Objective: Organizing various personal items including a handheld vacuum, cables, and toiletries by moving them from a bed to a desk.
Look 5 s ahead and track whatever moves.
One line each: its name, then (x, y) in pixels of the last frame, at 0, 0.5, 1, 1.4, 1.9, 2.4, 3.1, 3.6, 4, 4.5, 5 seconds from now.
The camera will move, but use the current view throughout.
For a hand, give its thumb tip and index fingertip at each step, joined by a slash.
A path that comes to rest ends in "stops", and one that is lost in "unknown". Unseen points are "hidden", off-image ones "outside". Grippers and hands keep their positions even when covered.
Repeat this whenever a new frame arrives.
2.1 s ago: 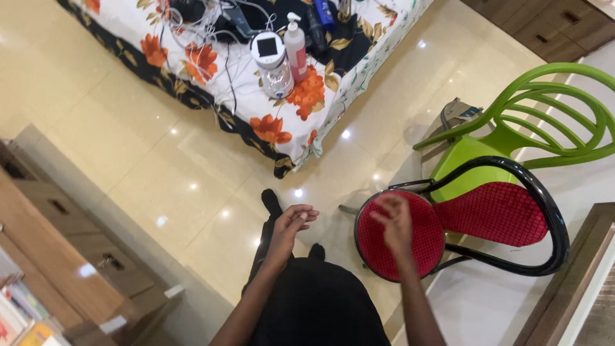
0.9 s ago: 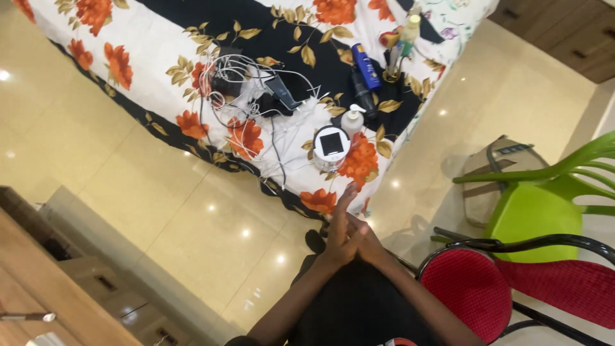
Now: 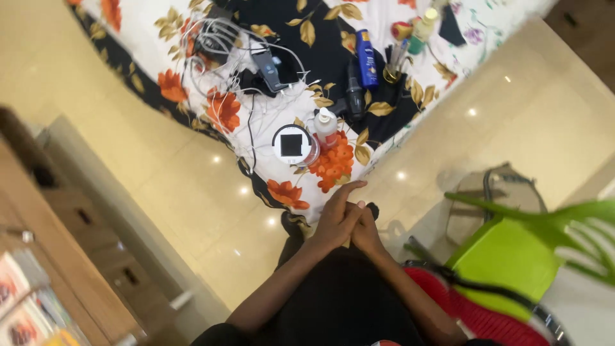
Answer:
black handheld vacuum: (354, 94) (354, 94) (354, 94) (354, 94) (353, 85) (365, 60) (396, 41) outside outside outside outside
long white charging cable: hidden hidden hidden hidden hidden hidden (372, 25) (372, 25) (372, 25) (367, 47) (358, 46)
left hand: (362, 204)/(362, 183) (409, 202)/(411, 187) (314, 196)/(317, 180) (342, 188)/(334, 172) (404, 166)/(391, 161) (375, 132)/(359, 120) (343, 119)/(311, 113) (342, 125)/(311, 113) (329, 130)/(305, 126) (386, 44)/(374, 31) (394, 20)/(382, 37)
right hand: (343, 213)/(336, 210) (388, 208)/(385, 206) (399, 164)/(427, 133) (362, 152)/(364, 150) (346, 117)/(357, 118) (358, 98)/(368, 82) (392, 82)/(395, 64) (441, 38)/(455, 9) (467, 4)/outside (466, 25)/outside (488, 12)/outside

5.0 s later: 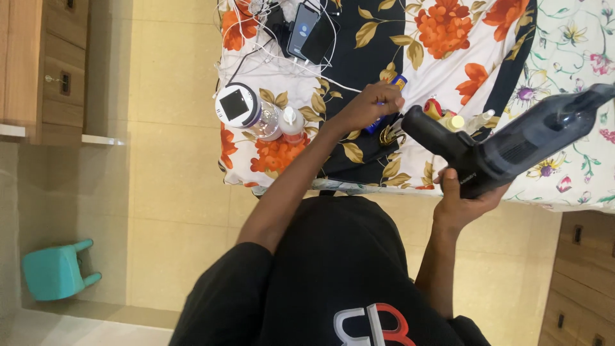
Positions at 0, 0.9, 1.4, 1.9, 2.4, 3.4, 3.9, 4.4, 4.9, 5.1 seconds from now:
black handheld vacuum: (514, 149) (440, 133) (431, 134) (423, 135) (413, 132) (375, 132) (375, 117) (380, 117) (384, 119) (386, 120)
long white charging cable: (344, 86) (338, 63) stops
left hand: (399, 97)/(382, 100) (398, 167)/(404, 134) (386, 168)/(390, 135) (381, 171)/(385, 138) (375, 169)/(384, 139) (364, 160)/(354, 144) (361, 160)/(354, 128) (365, 161)/(361, 131) (363, 161)/(362, 131) (364, 164)/(356, 134)
right hand: (454, 169)/(494, 161) (409, 166)/(430, 144) (395, 169)/(420, 145) (391, 170)/(412, 148) (384, 168)/(403, 147) (387, 153)/(394, 133) (409, 148)/(387, 138) (418, 149)/(395, 139) (403, 151)/(384, 140) (405, 152)/(387, 141)

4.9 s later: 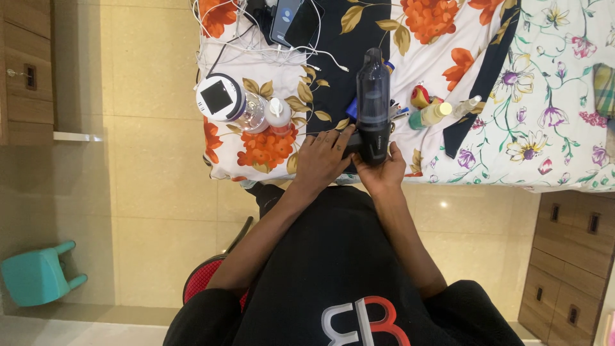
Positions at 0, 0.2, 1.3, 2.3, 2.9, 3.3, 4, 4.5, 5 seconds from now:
left hand: (353, 155)/(351, 124) (354, 158)/(345, 128) (351, 154)/(348, 125) (351, 155)/(338, 131) (350, 156)/(339, 126) (353, 158)/(348, 125) stops

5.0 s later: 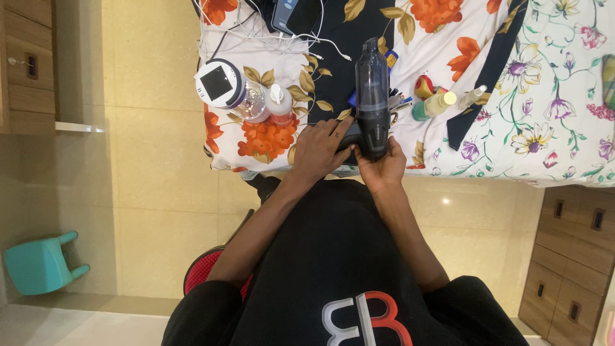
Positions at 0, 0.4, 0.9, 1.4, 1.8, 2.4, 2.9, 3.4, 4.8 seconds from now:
black handheld vacuum: (372, 103) (372, 102) (372, 103) (357, 106) (348, 110) (343, 136) (321, 102) (310, 108) hidden
white and blue solar lantern: (233, 90) (233, 90) (233, 90) (233, 90) (233, 90) (233, 90) (233, 90) (233, 90) (206, 107)
left hand: (353, 148)/(350, 115) (353, 148)/(350, 115) (352, 149)/(350, 116) (351, 140)/(334, 110) (343, 137)/(333, 123) (338, 172)/(330, 143) (325, 191)/(322, 174) (349, 169)/(350, 130) (187, 228)/(179, 223)
right hand: (392, 138)/(377, 127) (392, 138)/(377, 127) (392, 137)/(377, 127) (401, 135)/(384, 125) (368, 136)/(372, 126) (327, 159)/(324, 157) (330, 129)/(338, 104) (338, 144)/(310, 135) (215, 110)/(207, 67)

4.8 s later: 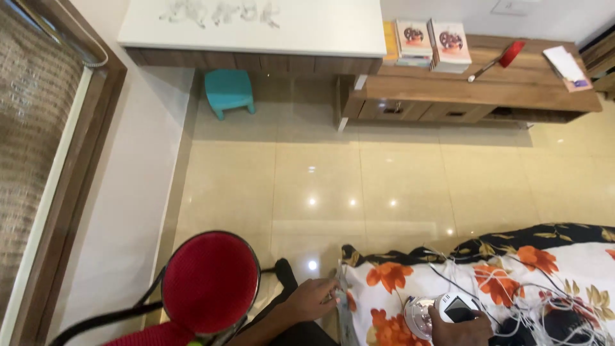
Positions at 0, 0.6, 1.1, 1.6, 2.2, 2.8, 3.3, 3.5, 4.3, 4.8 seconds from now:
white and blue solar lantern: (444, 315) (282, 179) (220, 79) (213, 20) outside outside outside stops
left hand: (337, 302)/(337, 288) (281, 203)/(271, 160) (221, 68)/(206, 63) outside/(190, 8) outside outside outside outside/(154, 0) outside outside
right hand: (431, 309)/(476, 315) (276, 191)/(296, 147) (227, 84)/(229, 54) (214, 44)/(227, 19) outside outside outside outside outside outside

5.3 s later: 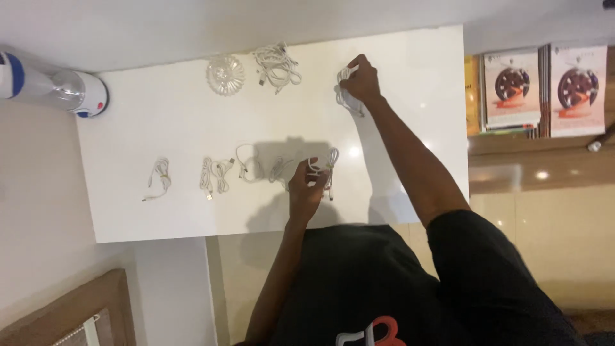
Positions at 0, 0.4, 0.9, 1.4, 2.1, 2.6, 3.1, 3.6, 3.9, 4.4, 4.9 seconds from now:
coiled white cable: (346, 88) (333, 58) stops
coiled white cable with yellow tie: (325, 171) (312, 174) (354, 96) (366, 52) (361, 52) stops
bundled white cable: (281, 171) (281, 171) (281, 171) (281, 171) (278, 167) (354, 154) (387, 89) (382, 44) (388, 46) stops
loosely looped white cable: (250, 163) (250, 163) (250, 163) (250, 163) (250, 163) (250, 163) (250, 163) (250, 163) (250, 163) (249, 152) (298, 154)
left hand: (326, 172)/(318, 159) (315, 180)/(306, 170) (347, 116)/(349, 109) (315, 122)/(315, 117) (286, 176)/(266, 163) (353, 160)/(346, 155) (357, 165)/(345, 148) (306, 175)/(304, 168) (262, 169)/(261, 167) (262, 158)/(238, 156) (299, 161)/(295, 161)
right hand: (341, 84)/(352, 67) (329, 84)/(334, 76) (357, 116)/(365, 110) (367, 59)/(374, 61) (350, 153)/(358, 150) (354, 158)/(358, 148) (383, 86)/(394, 94) (376, 47)/(387, 53) (392, 44)/(403, 42) (412, 109)/(411, 108) (361, 157)/(360, 154)

